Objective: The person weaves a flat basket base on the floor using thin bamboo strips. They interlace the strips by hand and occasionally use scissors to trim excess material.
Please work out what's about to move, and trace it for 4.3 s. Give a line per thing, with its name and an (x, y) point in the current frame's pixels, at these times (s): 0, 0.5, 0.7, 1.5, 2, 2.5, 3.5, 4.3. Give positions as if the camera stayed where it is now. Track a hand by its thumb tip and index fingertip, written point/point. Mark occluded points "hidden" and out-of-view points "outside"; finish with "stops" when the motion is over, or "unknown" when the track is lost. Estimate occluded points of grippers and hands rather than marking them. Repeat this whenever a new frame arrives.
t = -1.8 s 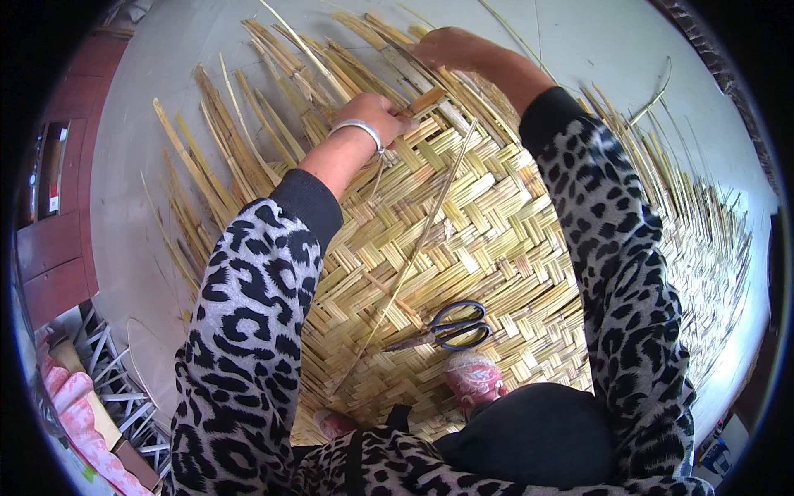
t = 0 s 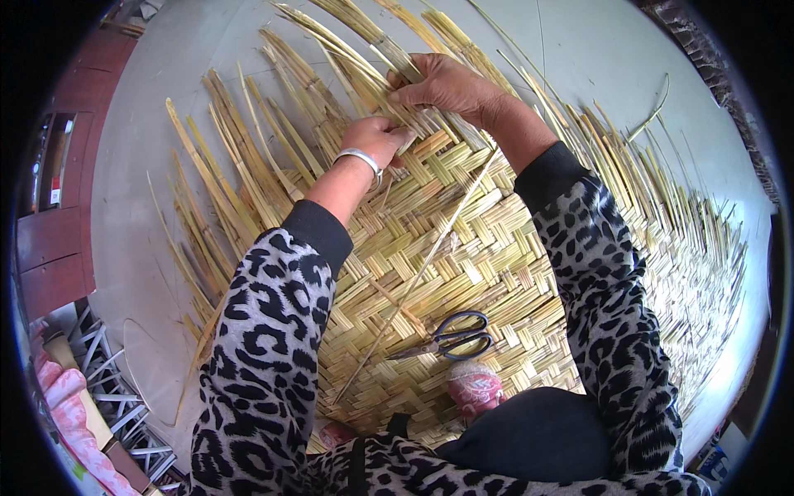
dark-handled scissors: (440, 343) (440, 343) (440, 343) (440, 343) (440, 343) (440, 343) (440, 343) (453, 332)
flat bamboo strip with orange patch: (213, 320) (213, 320) (213, 320) (213, 320) (213, 320) (226, 295) (221, 314) (194, 352)
left hand: (411, 129)/(403, 135) (411, 172)/(395, 144) (416, 177)/(402, 148) (423, 178)/(417, 152) (355, 262)/(354, 236) (244, 273)/(237, 278) (264, 267)/(255, 275) (214, 320)/(216, 327)
right hand: (389, 99)/(391, 88) (407, 118)/(412, 101) (409, 121)/(414, 96) (410, 119)/(419, 101) (349, 215)/(331, 176) (347, 235)/(334, 201) (323, 255)/(300, 215) (483, 325)/(464, 306)

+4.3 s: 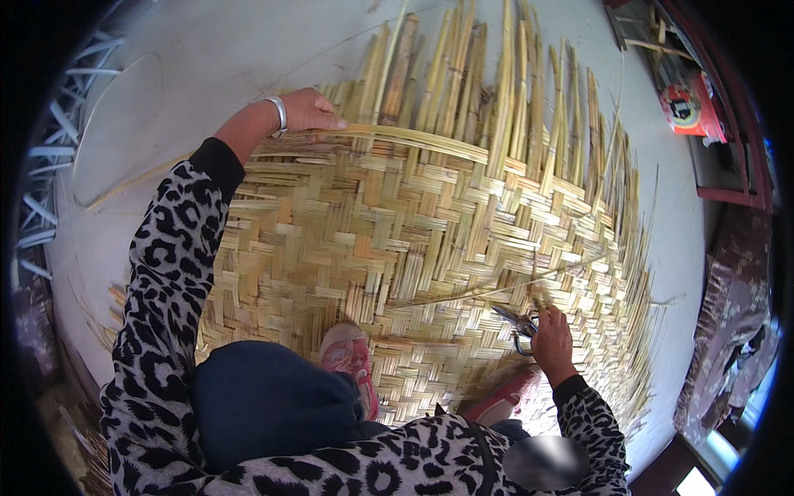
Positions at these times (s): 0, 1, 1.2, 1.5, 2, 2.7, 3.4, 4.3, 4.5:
dark-handled scissors: (521, 325) (514, 320) (440, 258) (310, 206) (260, 195) (300, 202) (441, 310) stops
flat bamboo strip with orange patch: (362, 129) (347, 126) (347, 127) (343, 128) (340, 135) (335, 128) (357, 125) (455, 76) (485, 90)
long flat bamboo strip: hidden hidden hidden hidden hidden (136, 212) (334, 271) stops
left hand: (342, 127)/(321, 134) (256, 127)/(249, 128) (248, 130)/(241, 133) (238, 135)/(236, 139) (228, 146)/(225, 153) (263, 159)/(256, 167) (350, 124)/(363, 134) (453, 108)/(435, 100) (465, 109)/(442, 103)
right hand: (541, 334)/(544, 313) (522, 342)/(534, 316) (426, 290)/(451, 257) (287, 210)/(311, 213) (239, 186)/(261, 206) (284, 208)/(312, 217) (469, 163)/(468, 139) (472, 138)/(479, 141) (481, 137)/(486, 142)

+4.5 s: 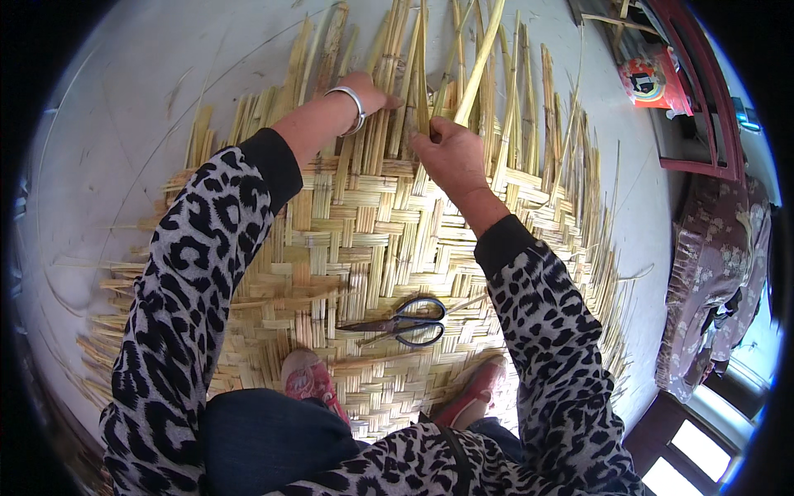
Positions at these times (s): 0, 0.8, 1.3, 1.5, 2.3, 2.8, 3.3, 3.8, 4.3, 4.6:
flat bamboo strip with orange patch: (422, 81) (305, 53) (266, 138) (259, 140) (252, 144) (247, 150) (261, 126) (341, 76) (369, 69) (289, 87)
left hand: (402, 103)/(377, 99) (357, 83)/(355, 70) (306, 161)/(314, 146) (338, 128)/(328, 113) (342, 148)/(319, 139) (331, 153)/(317, 148) (291, 129)/(288, 126) (329, 119)/(312, 111) (329, 113)/(323, 110) (311, 113)/(316, 106)
right hand: (419, 136)/(427, 140) (407, 148)/(406, 138) (403, 146)/(406, 143) (406, 145)/(404, 143) (410, 145)/(408, 136) (405, 163)/(395, 146) (324, 146)/(331, 138) (340, 130)/(353, 129) (342, 131)/(352, 128) (331, 140)/(338, 129)

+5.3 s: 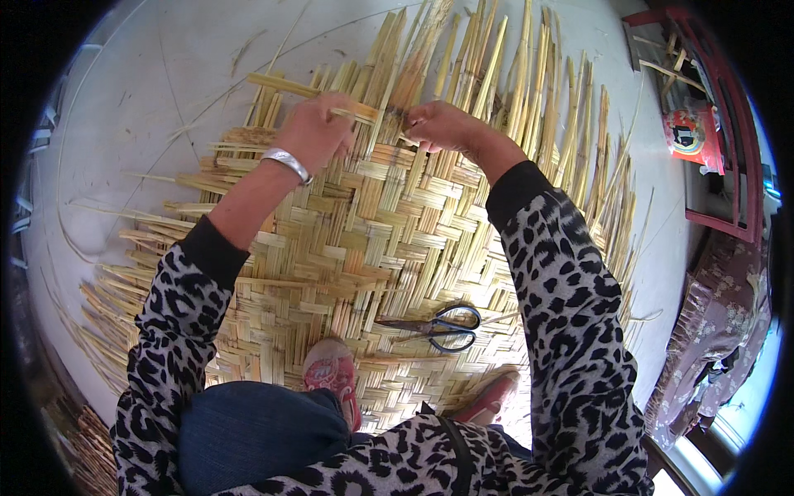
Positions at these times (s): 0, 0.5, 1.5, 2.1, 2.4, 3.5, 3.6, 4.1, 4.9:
flat bamboo strip with orange patch: (347, 108) (340, 114) (343, 126) (342, 119) (342, 120) (343, 126) (343, 128) (332, 119) (332, 119)
long flat bamboo strip: (313, 284) (313, 284) (313, 284) (313, 284) (313, 284) (313, 284) (313, 284) (313, 284) (341, 250)
long thin bamboo strip: (486, 322) (486, 322) hidden hidden hidden hidden hidden hidden (526, 314)
left hand: (343, 115)/(351, 106) (368, 117)/(330, 112) (354, 116)/(328, 116) (354, 126)/(327, 118) (353, 126)/(329, 119) (359, 131)/(332, 123) (358, 134)/(332, 127) (315, 243)/(314, 223) (321, 257)/(309, 254)
right hand: (407, 131)/(405, 130) (404, 135)/(408, 133) (420, 168)/(425, 144) (424, 152)/(428, 142) (426, 145)/(429, 139) (423, 164)/(416, 140) (420, 165)/(414, 141) (416, 235)/(403, 207) (524, 319)/(523, 313)

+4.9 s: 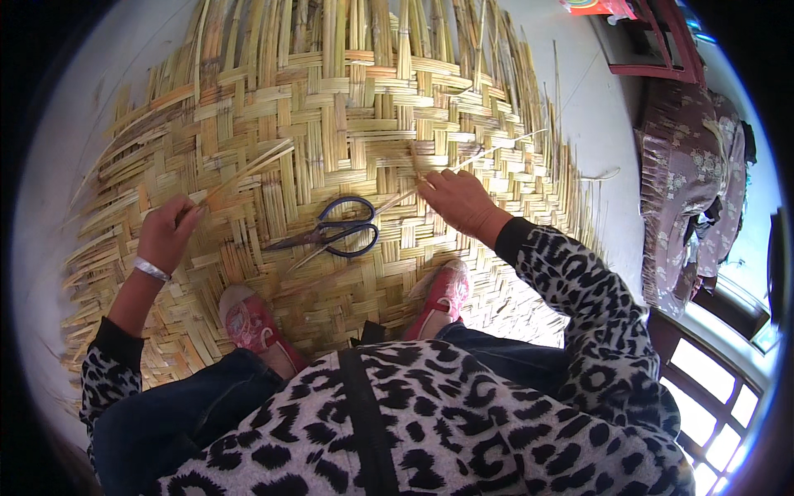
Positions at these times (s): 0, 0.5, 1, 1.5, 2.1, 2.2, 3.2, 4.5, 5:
long flat bamboo strip: (208, 197) (198, 193) (196, 45) outside hidden hidden outside (228, 21) (244, 25)
long thin bamboo strip: (424, 186) (447, 163) outside outside outside outside outside (225, 72) (236, 72)
left hand: (194, 212)/(186, 215) (187, 208)/(184, 207) (186, 75)/(196, 72) outside/(263, 7) outside outside outside (243, 9)/(246, 12) (251, 18)/(255, 23)
right hand: (431, 196)/(426, 189) (455, 167)/(456, 166) (441, 17)/(443, 18) outside outside unknown

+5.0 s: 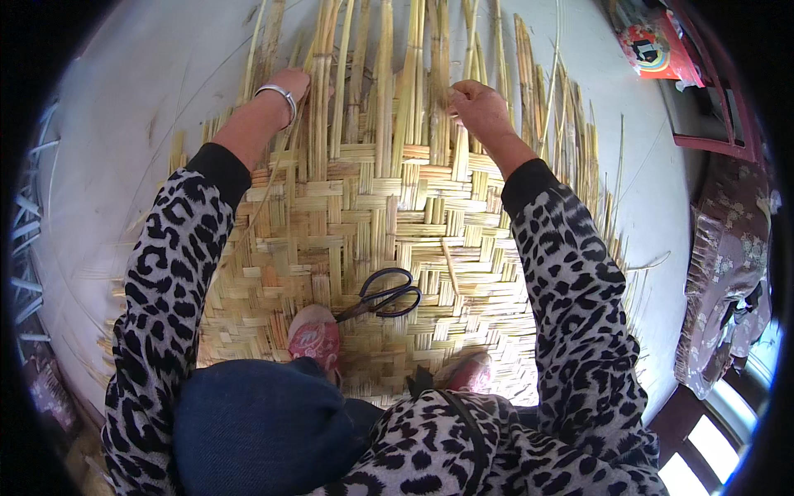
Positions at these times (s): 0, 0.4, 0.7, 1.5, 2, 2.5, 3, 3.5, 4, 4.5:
long flat bamboo strip: (299, 89) (300, 119) (295, 141) (295, 145) (282, 160) (389, 59) (382, 114) (375, 120) (373, 120) (371, 125)
long thin bamboo strip: (294, 134) (301, 140) (298, 159) (298, 153) (299, 147) (395, 62) (385, 120) (379, 124) (374, 125) (372, 129)
left hand: (308, 78)/(313, 81) (326, 76)/(332, 79) (330, 70)/(343, 78) (331, 68)/(343, 75) (344, 79)/(358, 72) (343, 89)/(348, 90) (312, 115)/(314, 118) (306, 121)/(313, 120) stops
right hand: (446, 94)/(448, 93) (442, 83)/(447, 93) (435, 76)/(438, 91) (476, 16)/(409, 40) (398, 27)/(384, 28) (445, 37)/(429, 34) (491, 121)/(480, 117) (486, 127)/(477, 126) (488, 128)/(480, 127) (508, 137)/(500, 136)

